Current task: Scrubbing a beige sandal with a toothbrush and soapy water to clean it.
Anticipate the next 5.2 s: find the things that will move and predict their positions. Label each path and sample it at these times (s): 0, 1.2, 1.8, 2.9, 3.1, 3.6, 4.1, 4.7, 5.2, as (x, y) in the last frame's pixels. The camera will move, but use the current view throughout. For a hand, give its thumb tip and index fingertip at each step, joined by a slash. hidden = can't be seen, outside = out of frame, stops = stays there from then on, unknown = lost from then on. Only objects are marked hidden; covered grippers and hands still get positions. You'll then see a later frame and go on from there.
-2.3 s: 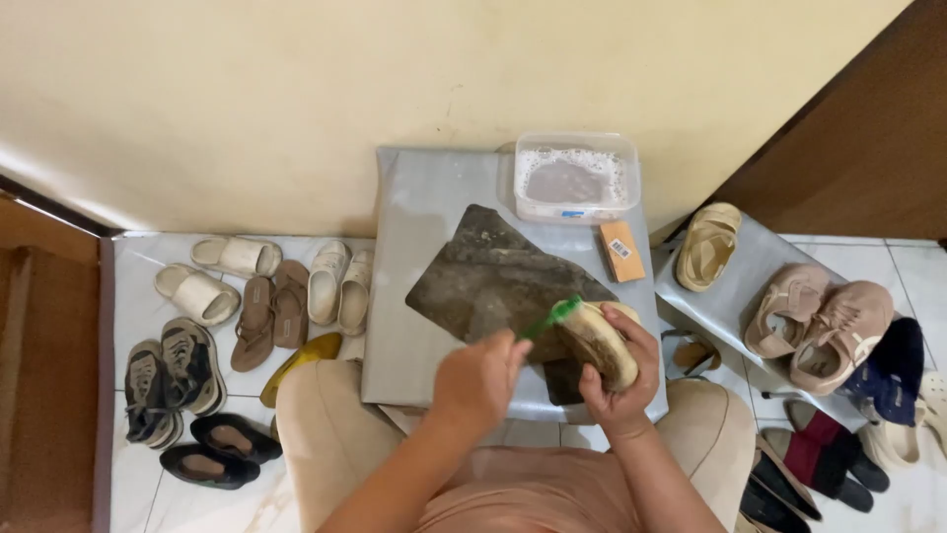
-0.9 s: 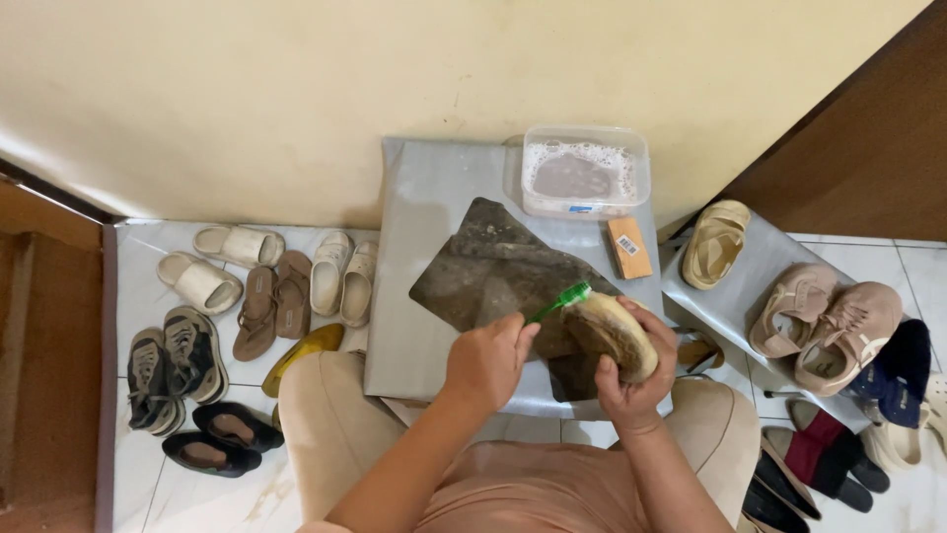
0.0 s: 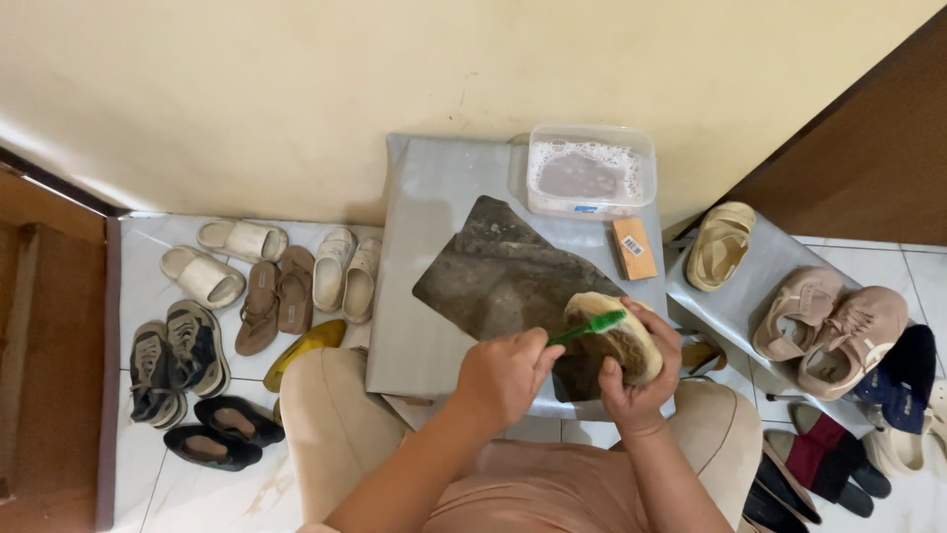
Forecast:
beige sandal: (611, 336) (613, 333) (610, 331) (597, 319) (588, 317) (566, 315) (559, 312) (556, 310) (531, 326)
green toothbrush: (565, 338) (558, 329) (541, 315) (543, 313) (551, 349) (511, 303) (500, 299) (515, 325) (473, 309)
left hand: (561, 353)/(531, 365) (557, 345)/(528, 353) (541, 332)/(514, 350) (536, 332)/(503, 340) (542, 365)/(505, 369) (499, 313)/(467, 324) (484, 306)/(453, 319) (497, 333)/(465, 347) (456, 329)/(436, 326)
right hand: (602, 358)/(638, 334) (610, 354)/(643, 328) (604, 353)/(637, 325) (579, 334)/(610, 316) (574, 332)/(599, 316) (544, 329)/(568, 313) (536, 329)/(559, 308) (532, 330)/(557, 318) (527, 362)/(536, 323)

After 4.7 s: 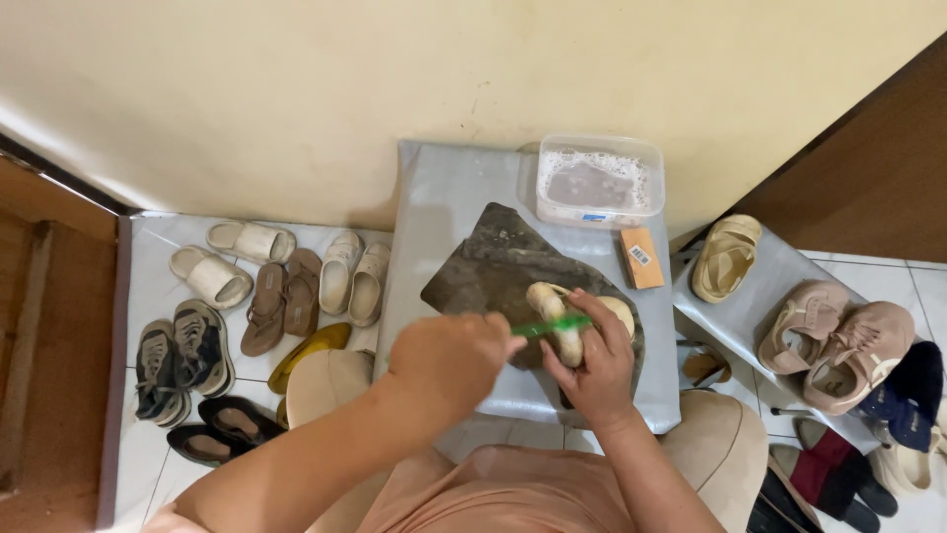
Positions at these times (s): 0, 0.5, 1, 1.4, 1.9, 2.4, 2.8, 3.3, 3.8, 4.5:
beige sandal: (567, 315) (543, 330) (527, 286) (531, 276) (531, 276) (532, 272) (531, 276) (525, 262) (479, 282) (480, 282)
green toothbrush: (525, 330) (485, 312) (485, 306) (585, 306) (632, 199) (611, 198) (643, 207) (640, 294) (595, 337) (562, 344)
left hand: (507, 337)/(475, 350) (468, 332)/(448, 328) (480, 318)/(481, 334) (571, 330)/(572, 291) (508, 313)/(521, 276) (582, 351)/(595, 314) (558, 339)/(594, 305) (528, 331)/(565, 293) (509, 349)/(522, 331) (525, 360)/(523, 330)
right hand: (542, 335)/(566, 324) (536, 367)/(547, 329) (585, 315)/(562, 313) (561, 310)/(546, 318) (642, 208)/(629, 186) (635, 208)/(618, 205) (654, 217)/(641, 200) (649, 308)/(641, 281) (587, 337)/(583, 331) (550, 350)/(554, 341)

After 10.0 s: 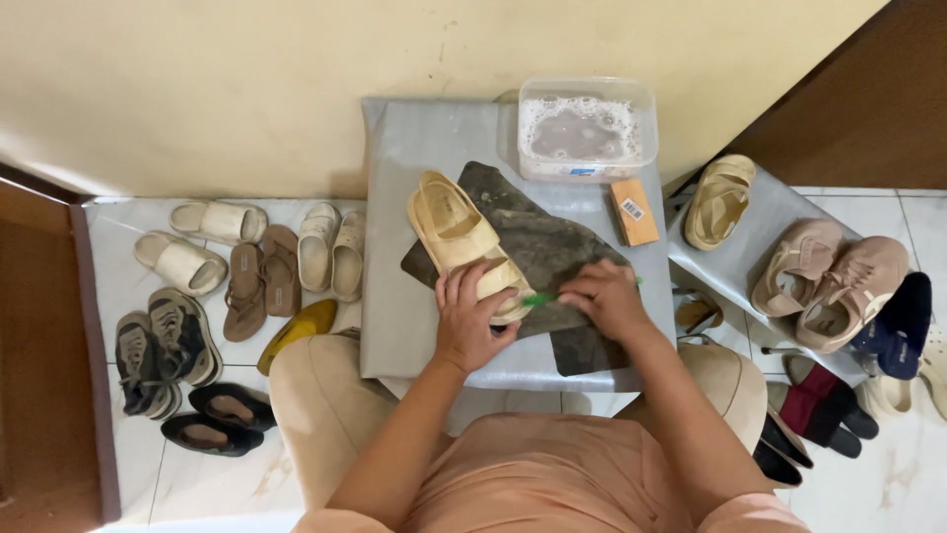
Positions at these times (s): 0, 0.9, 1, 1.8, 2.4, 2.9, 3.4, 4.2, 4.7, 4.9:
beige sandal: (468, 246) (468, 247) (468, 247) (468, 247) (471, 246) (470, 247) (470, 246) (467, 248) (458, 263) (458, 264)
green toothbrush: (571, 295) (572, 291) (567, 299) (577, 302) (569, 302) (566, 305) (553, 327) (567, 309) (552, 336) (555, 320)
left hand: (518, 322)/(515, 293) (517, 321)/(515, 292) (517, 322)/(515, 293) (517, 318)/(515, 292) (521, 319)/(515, 291) (520, 320)/(516, 292) (519, 319)/(515, 287) (515, 316)/(514, 281) (519, 302)/(511, 264) (522, 302)/(509, 270)
right hand: (560, 299)/(559, 292) (563, 294)/(562, 289) (555, 302)/(554, 297) (571, 308)/(571, 307) (562, 304)/(571, 315) (557, 312)/(563, 320) (546, 329)/(547, 332) (562, 317)/(567, 312) (554, 347)/(551, 341) (561, 331)/(560, 326)

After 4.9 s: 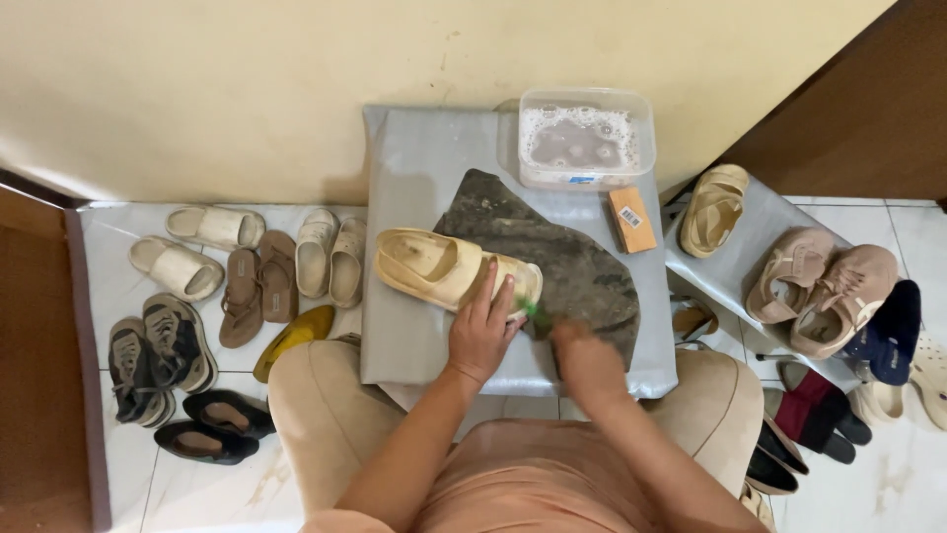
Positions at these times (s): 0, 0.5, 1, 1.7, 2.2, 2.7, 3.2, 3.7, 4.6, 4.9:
beige sandal: (459, 272) (457, 272) (455, 271) (473, 292) (485, 289) (511, 279) (519, 274) stops
green toothbrush: (555, 329) (563, 315) (554, 324) (578, 331) (583, 325) (544, 362) (577, 333) stops
left hand: (523, 311)/(510, 279) (517, 311)/(510, 276) (508, 312)/(509, 274) (530, 334)/(512, 296) (519, 336)/(529, 312) (563, 330)/(544, 308) (561, 323)/(556, 299) (553, 326)/(554, 306) stops
right hand: (561, 340)/(560, 335) (561, 324)/(565, 315) (550, 331)/(552, 317) (583, 359)/(573, 313) (609, 369)/(582, 308) (578, 404)/(543, 355) (605, 388)/(575, 324) (602, 378)/(584, 324) (606, 386)/(572, 325) (614, 380)/(581, 321)

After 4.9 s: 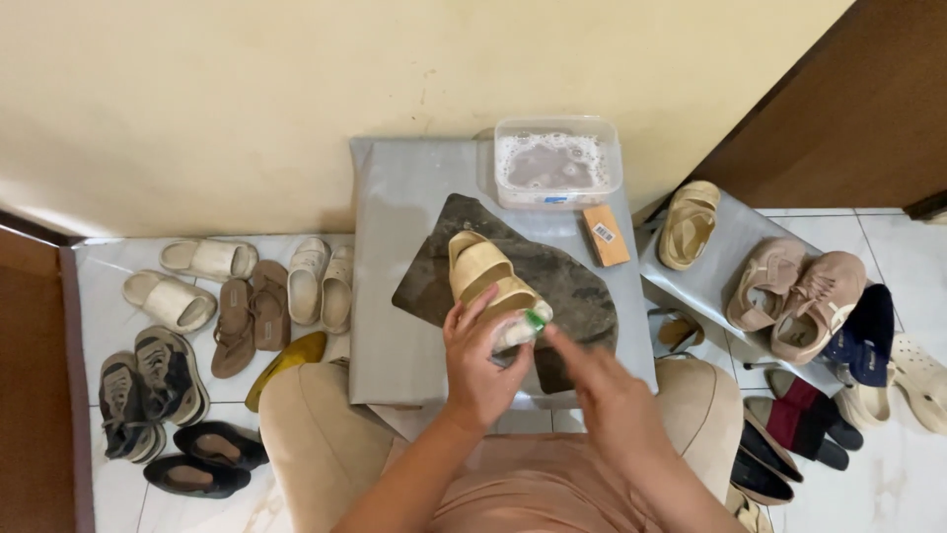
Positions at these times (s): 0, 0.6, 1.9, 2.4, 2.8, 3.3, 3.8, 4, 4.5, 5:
beige sandal: (493, 286) (494, 289) (501, 293) (501, 300) (499, 303) (491, 306) stops
green toothbrush: (555, 339) (570, 325) (591, 307) (588, 327) (584, 336) (560, 353) (549, 356) (558, 332) (551, 344) (545, 337)
left hand: (528, 340)/(525, 318) (529, 340)/(520, 329) (541, 347)/(522, 342) (530, 368)/(521, 355) (525, 374)/(519, 362) (506, 382)/(501, 369) stops
right hand: (592, 386)/(556, 331) (593, 362)/(567, 313) (632, 326)/(580, 307) (574, 308)/(595, 351) (574, 319)/(582, 345) (556, 332)/(553, 346) (541, 324)/(554, 354) (558, 308)/(569, 335) (541, 313)/(555, 341) (539, 306)/(559, 335)

